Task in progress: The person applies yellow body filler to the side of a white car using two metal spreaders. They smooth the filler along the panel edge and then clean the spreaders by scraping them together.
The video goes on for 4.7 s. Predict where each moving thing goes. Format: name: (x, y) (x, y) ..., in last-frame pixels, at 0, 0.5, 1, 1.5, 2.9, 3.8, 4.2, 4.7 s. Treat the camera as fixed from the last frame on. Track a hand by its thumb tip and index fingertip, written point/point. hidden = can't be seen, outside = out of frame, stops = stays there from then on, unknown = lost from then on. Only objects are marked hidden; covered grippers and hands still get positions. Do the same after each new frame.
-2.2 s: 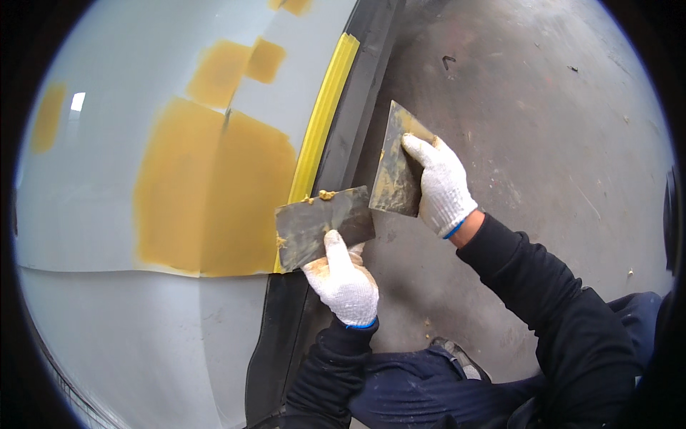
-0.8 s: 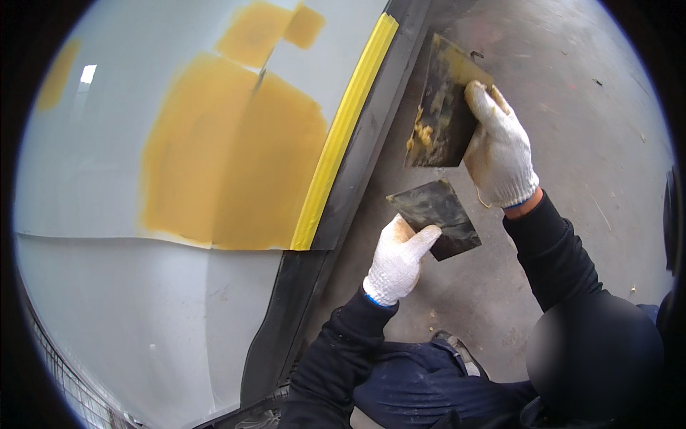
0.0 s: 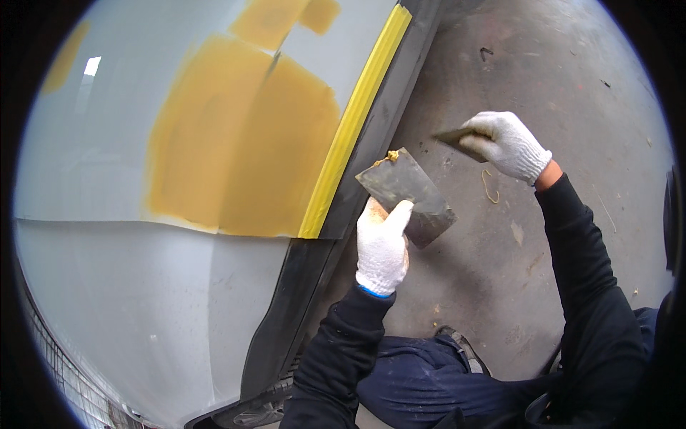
rectangular metal spreader: (407, 196) (405, 200) (441, 221) (437, 210) (440, 211) (450, 214) (472, 215) (481, 257)
metal spreader with yellow filler stains: (461, 144) (401, 172) (459, 162) (446, 172) (466, 211) (429, 184) (444, 184) (461, 184)
left hand: (407, 206)/(406, 182) (418, 211)/(412, 200) (433, 219)/(438, 198) (425, 211)/(429, 184) (435, 219)/(434, 197) (445, 217)/(446, 197) (460, 223)/(462, 206) (468, 258)/(472, 249)
right hand: (465, 141)/(462, 133) (420, 195)/(409, 175) (458, 135)/(464, 138) (441, 150)/(432, 174) (439, 173)/(433, 182) (438, 188)/(434, 184) (438, 169)/(439, 175) (453, 163)/(452, 171)

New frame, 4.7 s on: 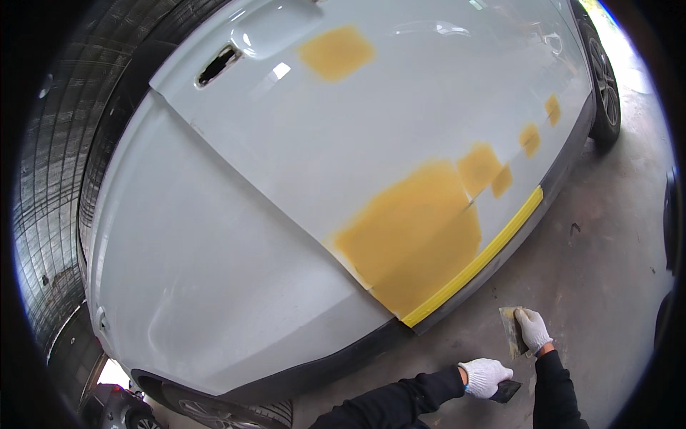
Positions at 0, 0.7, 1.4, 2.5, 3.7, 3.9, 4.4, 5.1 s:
rectangular metal spreader: (505, 389) (501, 388) (504, 388) (501, 393) (393, 332) (393, 330) (388, 326) (371, 317)
metal spreader with yellow filler stains: (513, 331) (509, 333) (507, 338) (504, 340) (463, 358) (461, 359) stops
left hand: (496, 387)/(501, 382) (494, 387)/(498, 380) (495, 388)/(498, 381) (491, 392)/(496, 385) (389, 348)/(383, 337) (390, 348)/(384, 335) (383, 342)/(380, 336) (364, 329)/(358, 323)
right hand: (516, 313)/(512, 319) (512, 316)/(507, 320) (509, 321)/(505, 326) (505, 323)/(502, 328) (464, 354)/(480, 352) (463, 355)/(479, 352) (461, 357)/(477, 355) (459, 356)/(474, 354)

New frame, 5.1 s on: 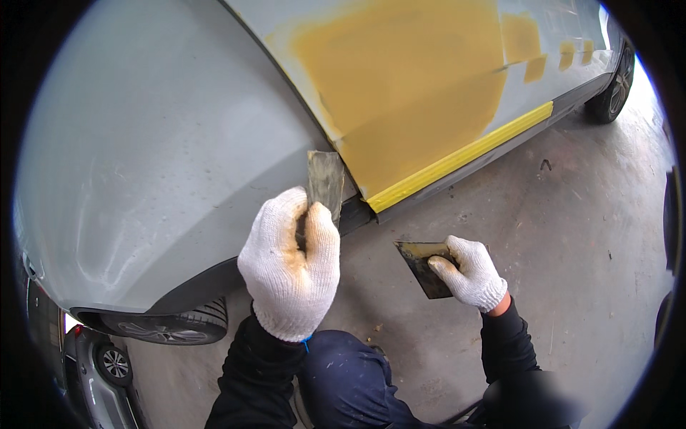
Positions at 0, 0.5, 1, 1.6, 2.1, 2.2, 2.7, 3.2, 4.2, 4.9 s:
rectangular metal spreader: (326, 193) (315, 194) (309, 192) (239, 156) (223, 133) (212, 127) (265, 162) (318, 207) (421, 279) (491, 351)
metal spreader with yellow filler stains: (428, 268) (426, 268) (423, 270) (419, 272) (419, 273) (419, 273) (418, 272) (417, 273) (486, 214) (525, 224)
left hand: (314, 213)/(306, 203) (300, 198)/(292, 189) (287, 182)/(282, 176) (206, 136)/(205, 130) (175, 104)/(186, 96) (165, 93)/(176, 86) (232, 122)/(241, 114) (301, 185)/(302, 177) (401, 245)/(405, 233) (474, 351)/(482, 343)
right hand: (431, 262)/(447, 262) (431, 262)/(445, 261) (425, 265)/(440, 264) (423, 267)/(437, 264) (421, 268)/(436, 265) (421, 268)/(436, 266) (421, 267)/(435, 265) (419, 268)/(435, 267) (507, 201)/(490, 191) (542, 225)/(533, 215)

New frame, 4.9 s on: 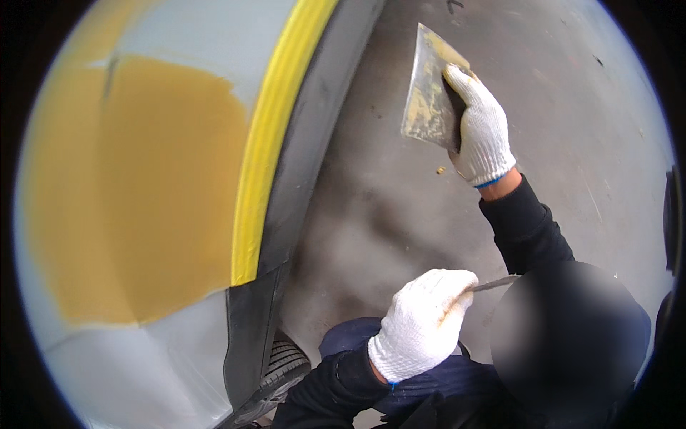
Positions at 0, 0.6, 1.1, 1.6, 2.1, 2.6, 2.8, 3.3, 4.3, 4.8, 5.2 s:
rectangular metal spreader: (491, 284) (433, 422) hidden hidden hidden hidden hidden hidden hidden hidden hidden
left hand: (466, 295)/(471, 279) (421, 422)/(435, 411) unknown

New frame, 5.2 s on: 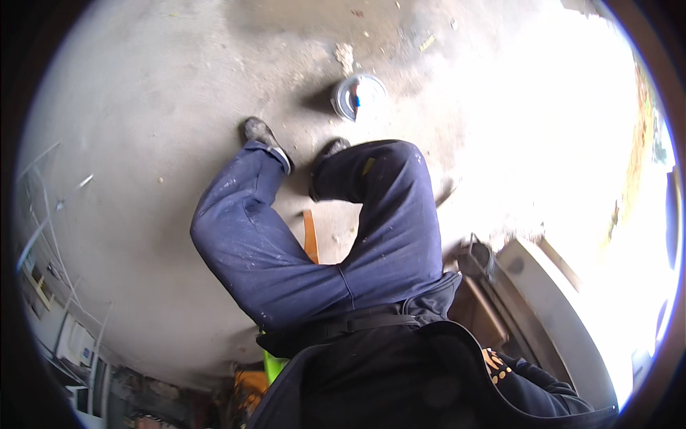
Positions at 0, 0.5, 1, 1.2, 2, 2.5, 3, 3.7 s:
rectangular metal spreader: hidden hidden hidden hidden (248, 315) (182, 372) (221, 375) (231, 370)
metal spreader with yellow filler stains: hidden hidden hidden hidden (332, 335) (233, 312) (245, 321) (259, 369)
left hand: (298, 250)/(302, 259) (296, 295)/(301, 299) (278, 304)/(286, 308) (267, 295)/(272, 299) (252, 324)/(238, 296) (191, 376)/(187, 351) (249, 361)/(245, 354) (275, 367)/(275, 354)
right hand: (442, 351)/(439, 346) (433, 292)/(434, 291) (445, 246)/(447, 252) (483, 242)/(480, 251) (329, 337)/(311, 325) (235, 317)/(203, 285) (245, 329)/(224, 300) (272, 379)/(237, 351)

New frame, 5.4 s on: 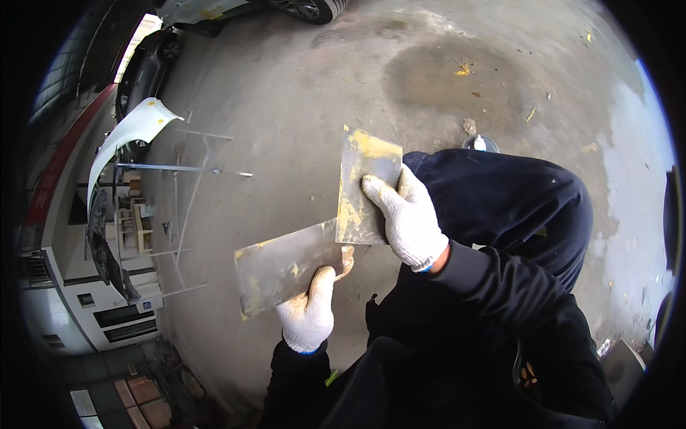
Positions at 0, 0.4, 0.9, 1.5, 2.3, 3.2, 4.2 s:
rectangular metal spreader: (289, 266) (300, 270) (309, 268) (314, 256) (335, 276) (335, 273) hidden
metal spreader with yellow filler stains: (368, 188) (358, 199) (359, 199) (365, 189) (352, 207) (347, 203) (342, 216)
left hand: (320, 270)/(314, 242) (332, 270)/(330, 251) (347, 268)/(346, 251) (345, 266)/(340, 241) (354, 276)/(339, 241) (353, 280)/(351, 251) (364, 277)/(361, 268)
right hand: (366, 180)/(360, 165) (359, 193)/(349, 179) (359, 197)/(348, 180) (362, 185)/(353, 171) (355, 203)/(345, 181) (352, 200)/(344, 179) (347, 214)/(336, 194)

